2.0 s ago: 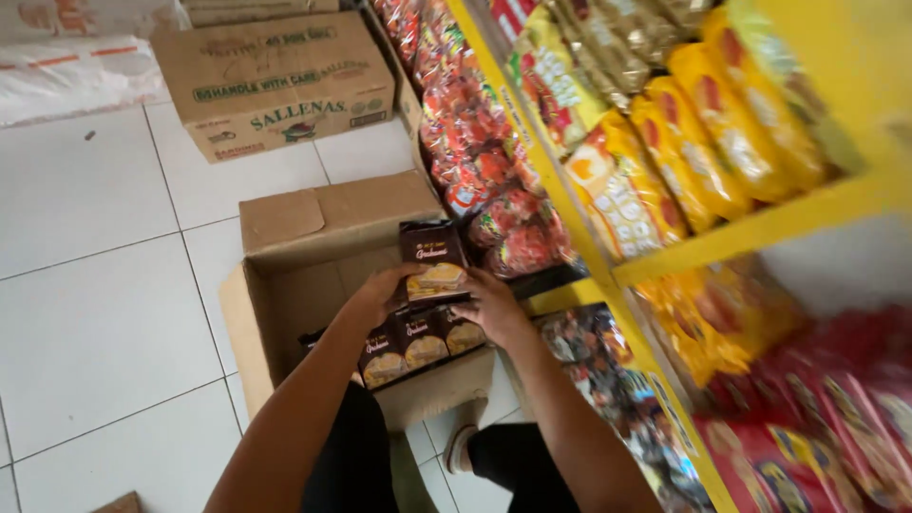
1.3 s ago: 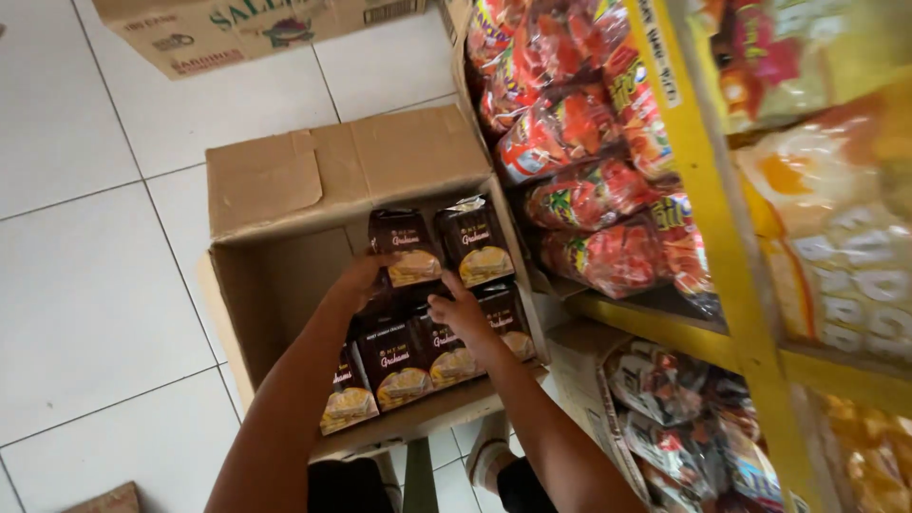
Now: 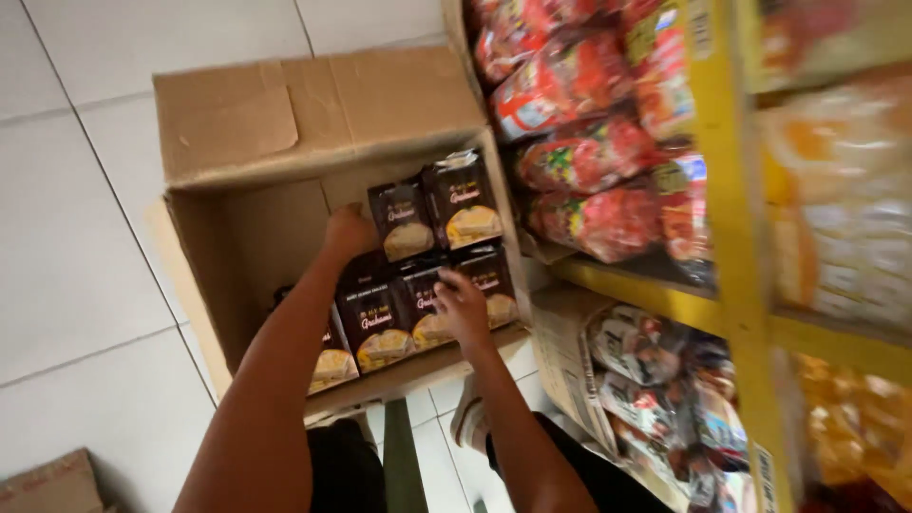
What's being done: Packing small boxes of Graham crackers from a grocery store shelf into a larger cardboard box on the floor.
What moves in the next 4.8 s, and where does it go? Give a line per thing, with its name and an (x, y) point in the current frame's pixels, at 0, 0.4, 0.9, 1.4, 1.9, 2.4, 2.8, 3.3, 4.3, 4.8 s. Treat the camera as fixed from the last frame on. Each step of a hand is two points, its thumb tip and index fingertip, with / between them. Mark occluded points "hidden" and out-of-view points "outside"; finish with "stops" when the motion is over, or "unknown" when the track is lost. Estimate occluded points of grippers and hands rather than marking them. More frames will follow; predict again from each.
dark brown Grahams cracker pack: hidden hidden hidden hidden hidden hidden hidden hidden outside (423, 253)
left hand: (372, 220)/(362, 214) (365, 256)/(367, 243) (877, 434)/(854, 375) unknown
right hand: (436, 290)/(437, 276) (466, 328)/(463, 316) outside unknown

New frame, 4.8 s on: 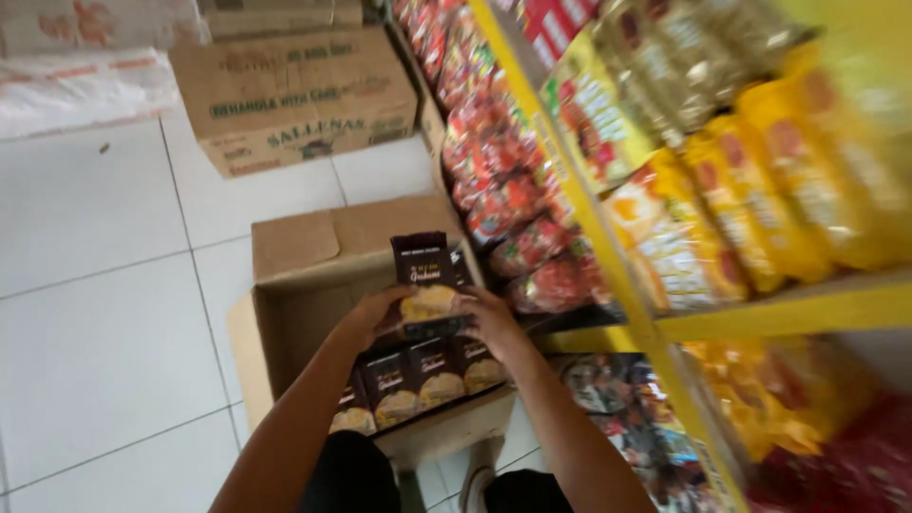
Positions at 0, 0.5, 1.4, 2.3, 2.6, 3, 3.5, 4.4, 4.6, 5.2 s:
dark brown Grahams cracker pack: (428, 282) (404, 300) (400, 312) (413, 296) stops
left hand: (412, 292)/(416, 300) (394, 311)/(398, 317) (390, 324)/(383, 320) (383, 317)/(382, 321) (412, 321)/(412, 325) (632, 338)/(626, 328) unknown
right hand: (459, 306)/(460, 292) (433, 332)/(435, 324) (419, 365)/(424, 344) (430, 414)/(431, 393) (477, 408)/(482, 390) (761, 499)/(722, 437) unknown

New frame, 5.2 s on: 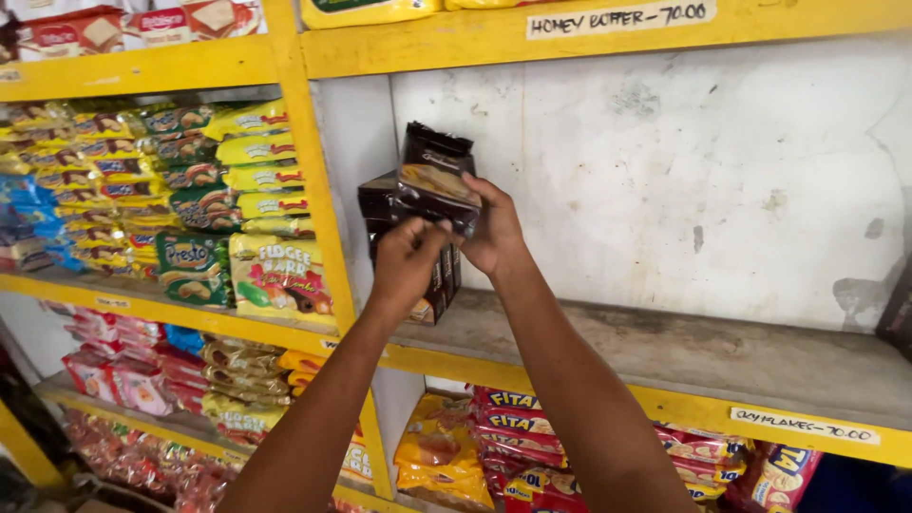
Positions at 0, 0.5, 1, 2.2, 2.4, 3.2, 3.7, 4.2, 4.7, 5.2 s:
dark brown Grahams cracker pack: (437, 178) (424, 261) (303, 489) outside outside outside outside outside outside outside
left hand: (438, 223)/(438, 241) (355, 301)/(375, 307) outside/(272, 501) outside outside outside outside outside outside outside
right hand: (471, 170)/(452, 176) (444, 274)/(431, 238) outside/(310, 433) outside outside outside outside outside outside outside

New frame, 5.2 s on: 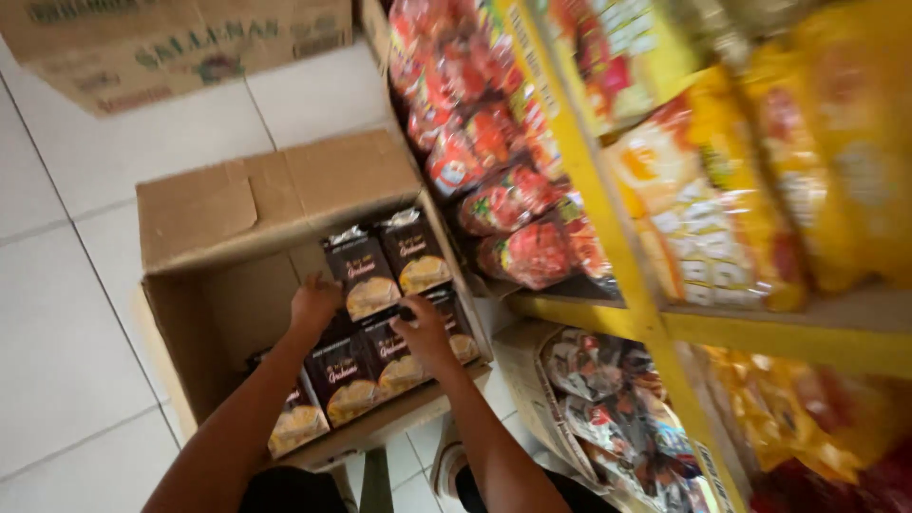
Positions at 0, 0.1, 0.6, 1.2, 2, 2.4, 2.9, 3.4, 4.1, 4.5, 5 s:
left hand: (343, 283)/(326, 271) (341, 280)/(324, 268) (419, 343)/(423, 335) (586, 390)/(587, 368) unknown
right hand: (393, 318)/(400, 298) (392, 318)/(400, 298) (420, 390)/(421, 354) outside/(646, 491) unknown

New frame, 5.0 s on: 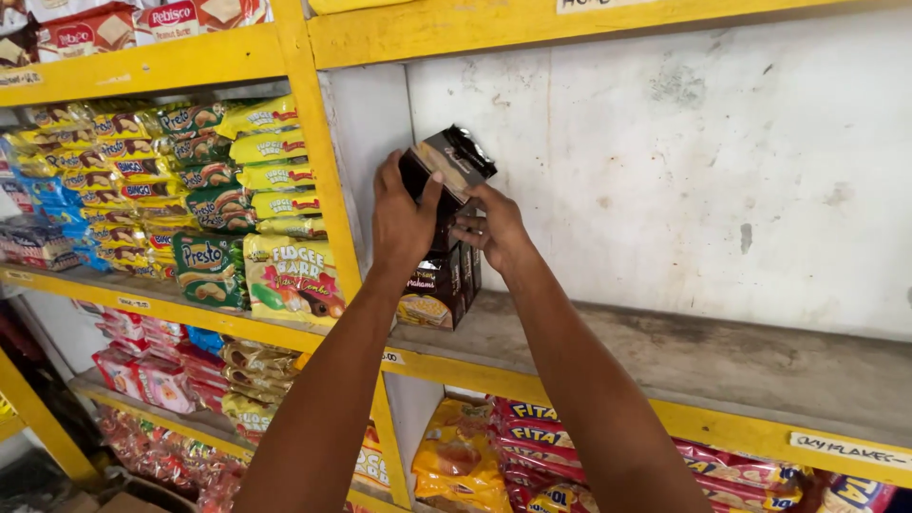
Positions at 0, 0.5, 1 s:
dark brown Grahams cracker pack: (446, 170) (456, 166) (369, 295)
left hand: (437, 178)/(400, 148) (438, 198)/(408, 167) (307, 351)/(281, 322)
right hand: (466, 189)/(461, 195) (482, 207)/(485, 175) (387, 343)/(386, 293)

